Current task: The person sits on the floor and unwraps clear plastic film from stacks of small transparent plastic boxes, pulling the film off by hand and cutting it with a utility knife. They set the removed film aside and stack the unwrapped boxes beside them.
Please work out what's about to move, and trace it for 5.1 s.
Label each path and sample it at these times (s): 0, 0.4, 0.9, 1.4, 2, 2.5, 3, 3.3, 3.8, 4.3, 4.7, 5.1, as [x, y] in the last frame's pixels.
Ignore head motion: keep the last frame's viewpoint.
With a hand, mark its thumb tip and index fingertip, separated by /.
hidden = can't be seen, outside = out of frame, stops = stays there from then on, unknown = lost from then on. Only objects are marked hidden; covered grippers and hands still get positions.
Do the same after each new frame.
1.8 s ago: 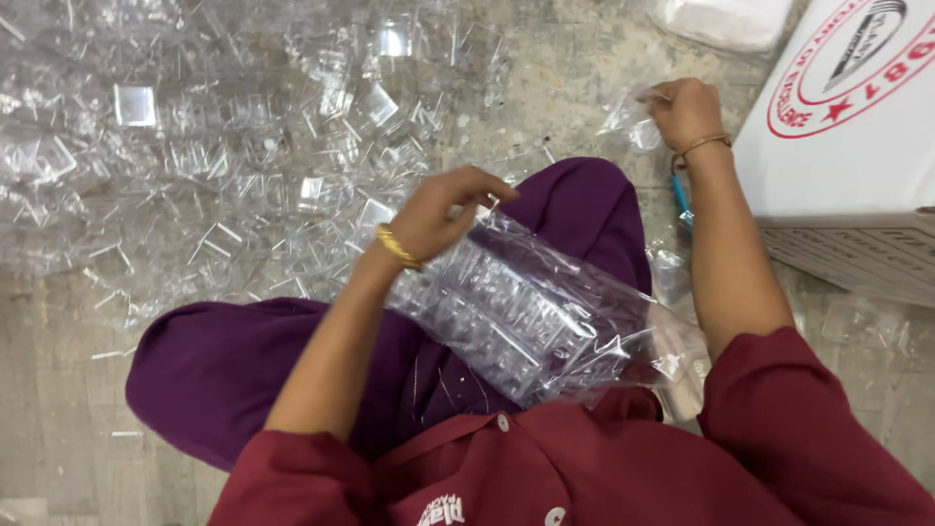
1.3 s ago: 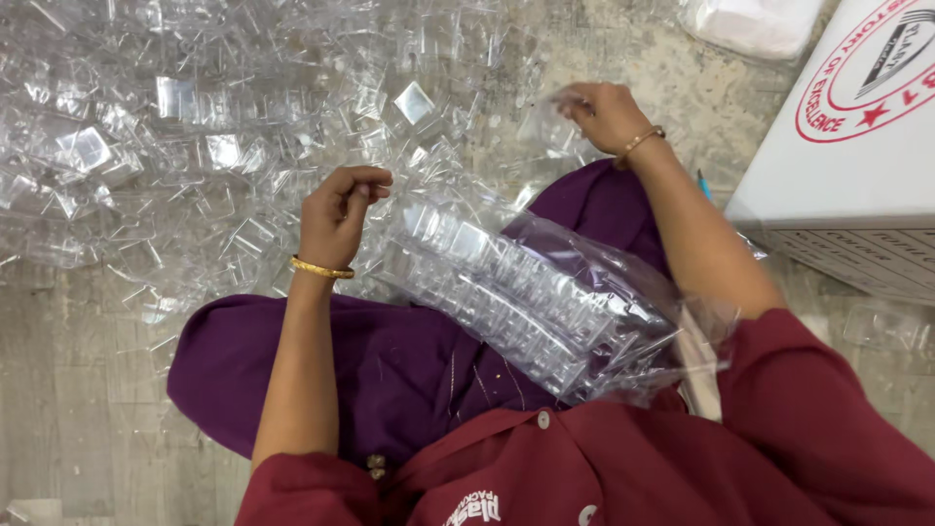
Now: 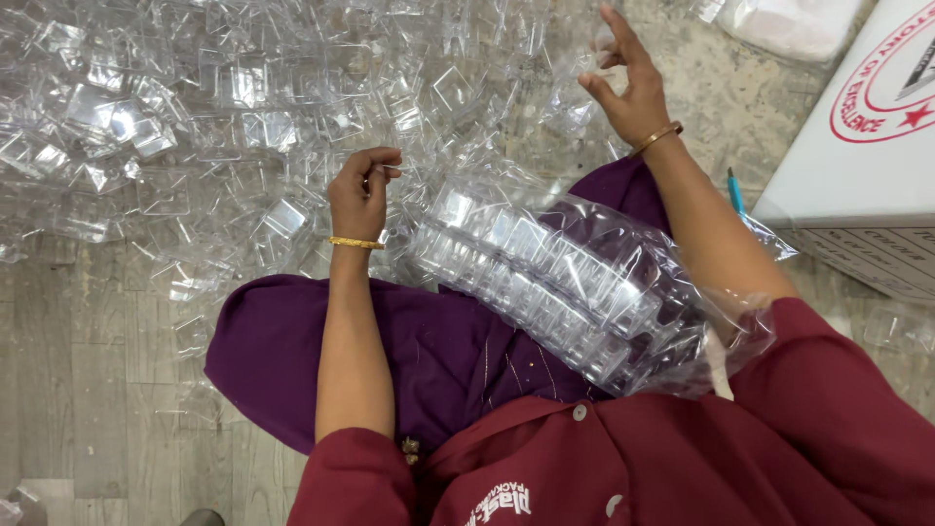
blue utility knife: [735, 191] [735, 191] [735, 191] [724, 193] [738, 60] [498, 156] [491, 193] [485, 171] [480, 183] [474, 173] [485, 162] [478, 171]
stack of clear plastic boxes: [579, 83] [573, 88] [605, 97] [600, 107] stops
small clear plastic box: hidden hidden hidden [388, 128] [383, 152] [430, 153] [401, 159] [383, 157] [395, 164] [432, 173] [424, 164] [403, 156]
left hand: [377, 164]/[392, 153] [376, 161]/[393, 151] [421, 160]/[387, 112] [363, 131]/[372, 104] [347, 171]/[363, 142] [426, 179]/[401, 131] [390, 173]/[377, 116] [383, 177]/[370, 121] [401, 194]/[392, 126] [451, 202]/[407, 124] [430, 175]/[420, 139] [420, 165]/[411, 149]
right hand: [578, 85]/[609, 15] [568, 124]/[611, 42] [607, 124]/[646, 52] [729, 194]/[741, 183] [716, 69]/[713, 57] [456, 174]/[452, 138] [490, 153]/[467, 139] [481, 169]/[471, 150] [466, 176]/[470, 158] [469, 171]/[464, 162] [473, 160]/[479, 123] [476, 165]/[474, 158]

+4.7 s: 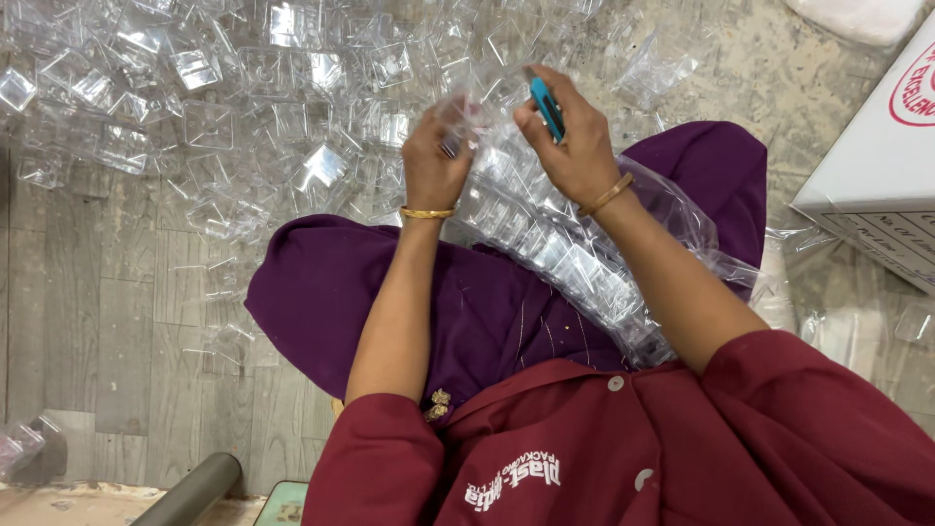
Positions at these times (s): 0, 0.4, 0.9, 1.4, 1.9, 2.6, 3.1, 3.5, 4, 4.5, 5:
blue utility knife: [546, 108] [535, 120] [538, 119] [527, 130] [552, 121] [582, 123] [577, 119] [562, 130] [557, 126] [569, 121] [559, 122]
small clear plastic box: [467, 120] [449, 108] [449, 115] [474, 122] [501, 118] [504, 114] [508, 110] [500, 123] [487, 126] [497, 129] [491, 121]
left hand: [472, 133]/[467, 93] [464, 119]/[457, 101] [468, 120]/[454, 105] [490, 128]/[476, 105] [487, 152]/[459, 74] [456, 110]/[467, 82] [485, 141]/[476, 82] [482, 150]/[480, 108] [479, 141]/[475, 114] [488, 148]/[489, 125] [491, 145]/[490, 121]
right hand: [524, 113]/[534, 75] [527, 119]/[523, 114] [528, 125]/[521, 123] [498, 148]/[529, 86] [510, 154]/[529, 72] [531, 142]/[542, 77] [535, 153]/[537, 66] [535, 163]/[518, 83] [519, 141]/[518, 87] [527, 128]/[524, 102] [520, 132]/[522, 106]

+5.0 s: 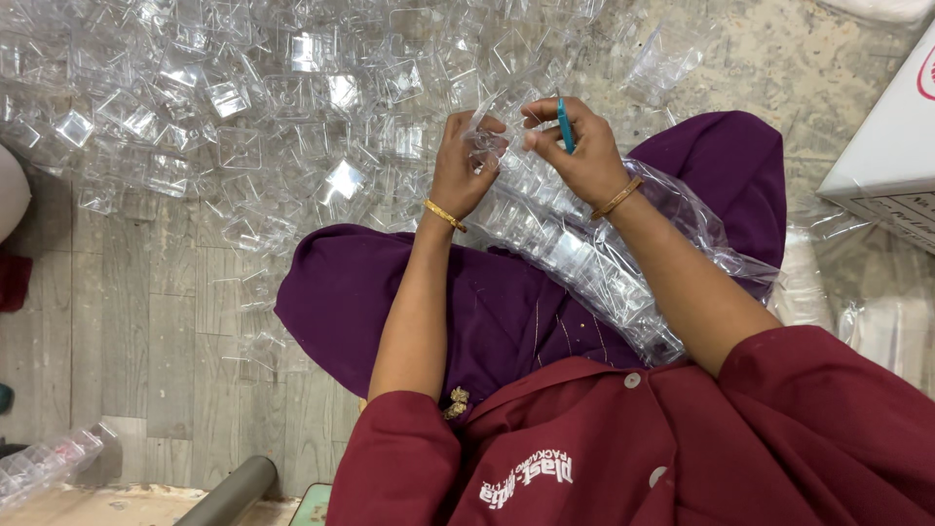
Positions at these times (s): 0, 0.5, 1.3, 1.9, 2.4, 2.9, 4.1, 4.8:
blue utility knife: [564, 124] [568, 124] [553, 131] [520, 156] [701, 34] [674, 69] [548, 104] [568, 96]
stack of clear plastic boxes: [662, 67] [662, 67] [662, 67] [662, 67] [662, 67] [662, 72] [669, 45] [669, 45]
small clear plastic box: [500, 129] [499, 121] [467, 126] [463, 129] [659, 33] hidden hidden hidden
left hand: [501, 151]/[500, 128] [503, 147]/[498, 130] [473, 130]/[463, 119] [468, 128]/[462, 116] [483, 133]/[444, 74] [472, 135]/[450, 79] [505, 139]/[490, 104] [530, 157]/[505, 93]
right hand: [529, 137]/[529, 111] [531, 133]/[531, 112] [535, 132]/[538, 119] [504, 167]/[510, 152] [692, 50]/[675, 41] [683, 69]/[681, 56] [509, 129]/[510, 90] [526, 110]/[527, 96]

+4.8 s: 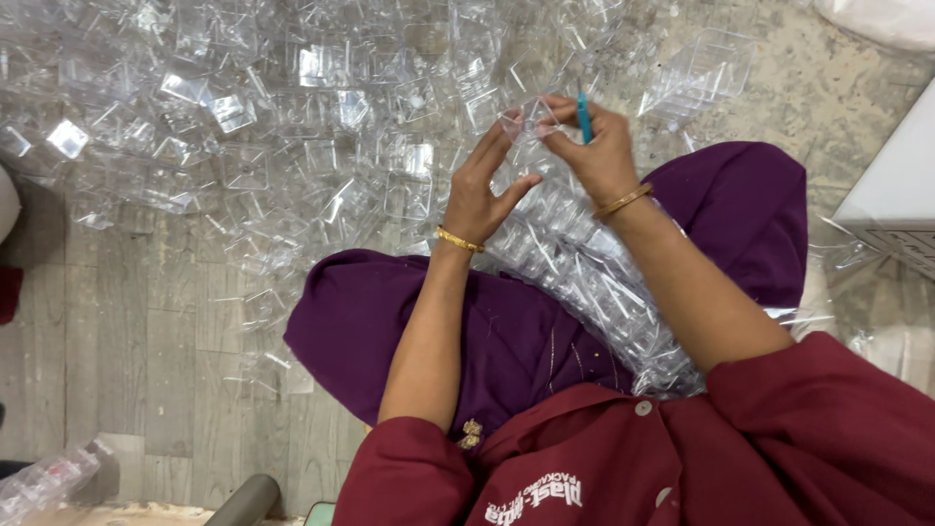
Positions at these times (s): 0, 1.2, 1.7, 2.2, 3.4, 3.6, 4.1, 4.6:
blue utility knife: [584, 118] [580, 144] [567, 154] [783, 10] [555, 142] [548, 142] [556, 123] [765, 23]
small clear plastic box: [529, 126] [511, 116] [510, 132] [732, 25] hidden hidden hidden hidden
small clear plastic box: hidden hidden hidden hidden [507, 119] [506, 124] [515, 120] [731, 44]
left hand: [544, 179]/[521, 115] [486, 140]/[472, 116] [469, 136]/[477, 130] [416, 129]/[425, 129] [494, 136]/[491, 106] [499, 141]/[489, 111] [500, 138]/[494, 109] [456, 133]/[468, 114]
right hand: [541, 131]/[541, 116] [535, 152]/[541, 106] [534, 162]/[522, 118] [697, 80]/[769, 3] [524, 139]/[523, 89] [514, 148]/[514, 105] [511, 152]/[541, 89] [736, 73]/[787, 6]

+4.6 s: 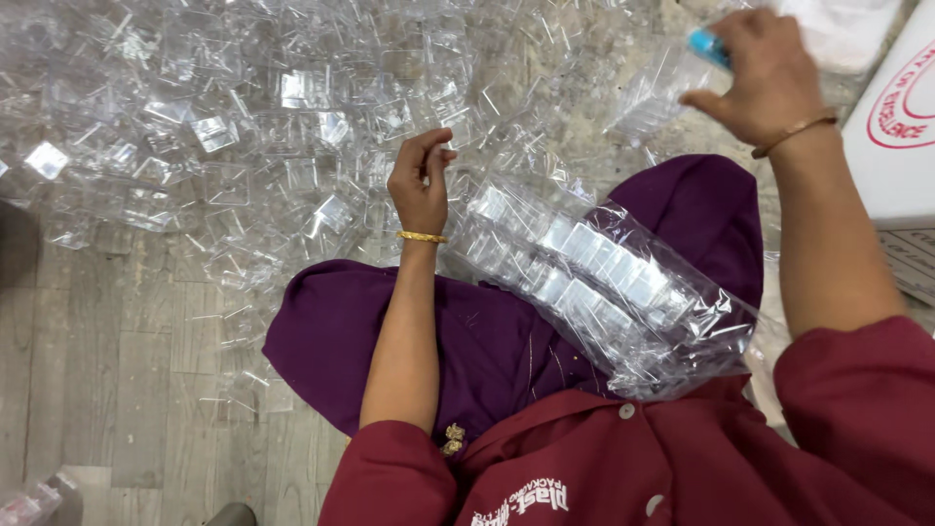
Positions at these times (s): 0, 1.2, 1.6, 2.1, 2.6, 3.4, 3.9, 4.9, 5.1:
blue utility knife: [709, 47] [479, 140] [528, 151] [538, 161] [550, 161] [531, 142] [516, 167] [624, 119] [723, 60]
small clear plastic box: hidden [452, 144] [480, 155] [481, 147] [490, 152] [485, 151] [478, 161] [585, 86] [690, 59]
left hand: [433, 149]/[444, 131] [428, 142]/[419, 116] [451, 149]/[472, 142] [457, 148]/[451, 134] [466, 152]/[469, 135] [462, 147]/[475, 142] [465, 149]/[479, 143] [456, 151]/[459, 129] [440, 145]/[437, 117]
right hand: [688, 92]/[726, 32] [458, 181]/[478, 106] [486, 178]/[493, 133] [500, 172]/[500, 137] [514, 167]/[507, 142] [526, 146]/[527, 147] [491, 183]/[535, 185] [615, 125]/[604, 113] [724, 72]/[714, 57]

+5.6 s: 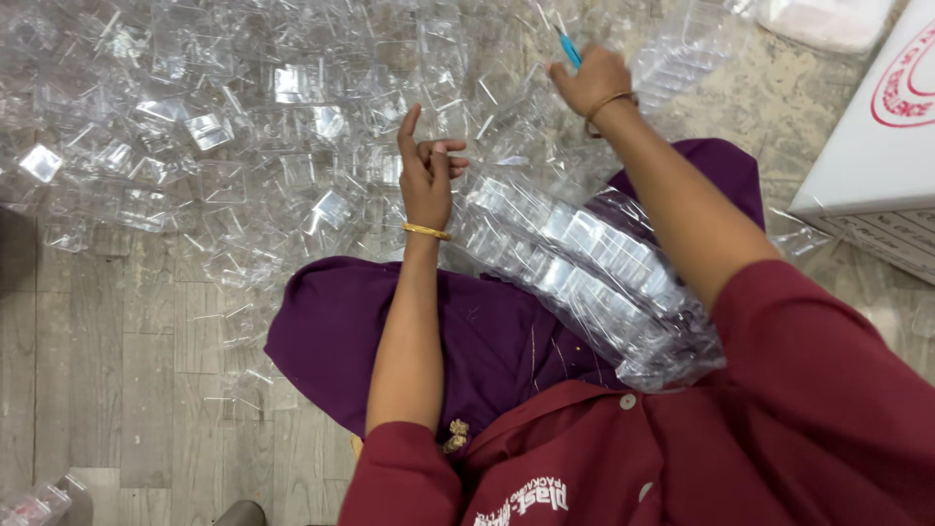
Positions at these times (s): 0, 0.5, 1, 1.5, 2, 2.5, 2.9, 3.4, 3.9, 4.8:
blue utility knife: [570, 51] [545, 87] [552, 67] [523, 112] [527, 136] [518, 111] outside [751, 1] [756, 5] [766, 12]
small clear plastic box: hidden hidden [512, 92] [477, 120] [472, 128] [489, 110] [760, 8] hidden hidden hidden
small clear plastic box: hidden hidden hidden hidden hidden hidden [523, 136] [523, 136] [523, 136] [495, 139]
left hand: [440, 141]/[416, 108] [465, 144]/[462, 116] [451, 143]/[460, 126] [469, 142]/[451, 104] [433, 134]/[441, 104] [447, 138]/[448, 118] [435, 134]/[440, 118] [440, 136]/[447, 122] [454, 137]/[457, 119] [492, 167]/[493, 157]
right hand: [542, 63]/[576, 63] [512, 100]/[546, 70] [512, 82]/[551, 54] [488, 136]/[490, 92] [491, 145]/[494, 87] [490, 151]/[515, 73] [770, 50]/[818, 0] [722, 72]/outside [770, 33]/outside [739, 17]/[732, 14]

